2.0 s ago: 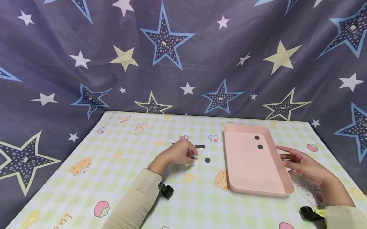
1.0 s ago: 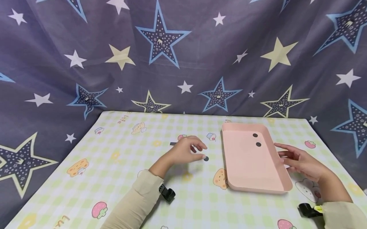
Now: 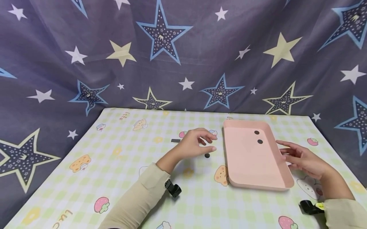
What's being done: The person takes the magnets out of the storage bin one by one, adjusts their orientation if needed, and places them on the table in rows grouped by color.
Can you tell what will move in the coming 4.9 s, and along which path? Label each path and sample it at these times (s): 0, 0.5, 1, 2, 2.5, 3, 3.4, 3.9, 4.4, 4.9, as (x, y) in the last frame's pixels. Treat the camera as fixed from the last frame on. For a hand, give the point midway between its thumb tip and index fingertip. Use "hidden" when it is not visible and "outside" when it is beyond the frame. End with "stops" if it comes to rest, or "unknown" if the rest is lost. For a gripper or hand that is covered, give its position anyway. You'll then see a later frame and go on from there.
left hand: (211, 144) (217, 142) (227, 140) (245, 133) (251, 132) (256, 132) (257, 132) (255, 138) (255, 142) (256, 145)

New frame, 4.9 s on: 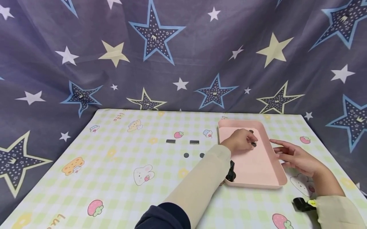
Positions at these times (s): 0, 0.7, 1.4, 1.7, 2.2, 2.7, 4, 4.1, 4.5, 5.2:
round black magnet: (253, 144) (254, 149) (255, 144) (257, 142) (257, 139) (255, 138) (240, 139) (239, 139) (234, 139) (223, 141)
left hand: (250, 144) (249, 149) (251, 144) (251, 142) (253, 140) (251, 137) (236, 139) (235, 139) (230, 139) (219, 142)

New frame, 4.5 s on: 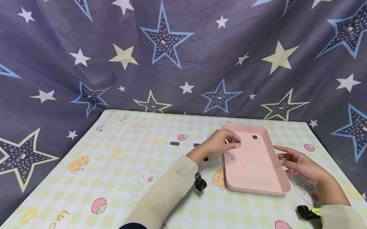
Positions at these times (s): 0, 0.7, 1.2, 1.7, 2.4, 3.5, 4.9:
round black magnet: (238, 143) (227, 144) (217, 144) (205, 144) (192, 144) (179, 150) (176, 155)
left hand: (234, 143) (223, 146) (213, 145) (203, 145) (188, 144) (176, 151) (173, 155)

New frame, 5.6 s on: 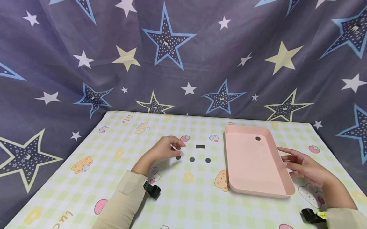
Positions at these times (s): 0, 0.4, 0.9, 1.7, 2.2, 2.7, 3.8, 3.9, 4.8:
left hand: (179, 150) (183, 149) (190, 150) (207, 145) (217, 141) (228, 139) (250, 134) (251, 133) (255, 131)

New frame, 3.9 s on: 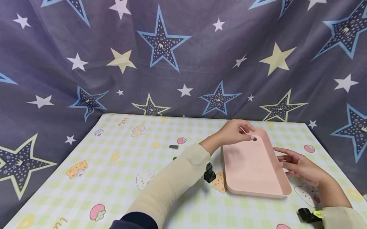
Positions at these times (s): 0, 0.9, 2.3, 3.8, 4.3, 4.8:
round black magnet: (255, 139) (255, 139) hidden (255, 148) (254, 152) (254, 152)
left hand: (247, 134) (251, 132) (252, 145) (250, 151) (250, 152) (251, 155)

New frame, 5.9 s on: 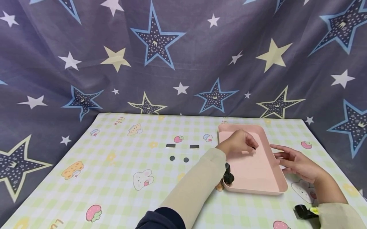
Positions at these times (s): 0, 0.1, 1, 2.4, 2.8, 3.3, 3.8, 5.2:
round black magnet: (253, 148) (253, 148) (252, 141) (228, 141) (218, 141) (203, 139) (193, 140) (168, 142)
left hand: (250, 149) (251, 148) (250, 141) (227, 140) (216, 140) (201, 138) (192, 139) (167, 141)

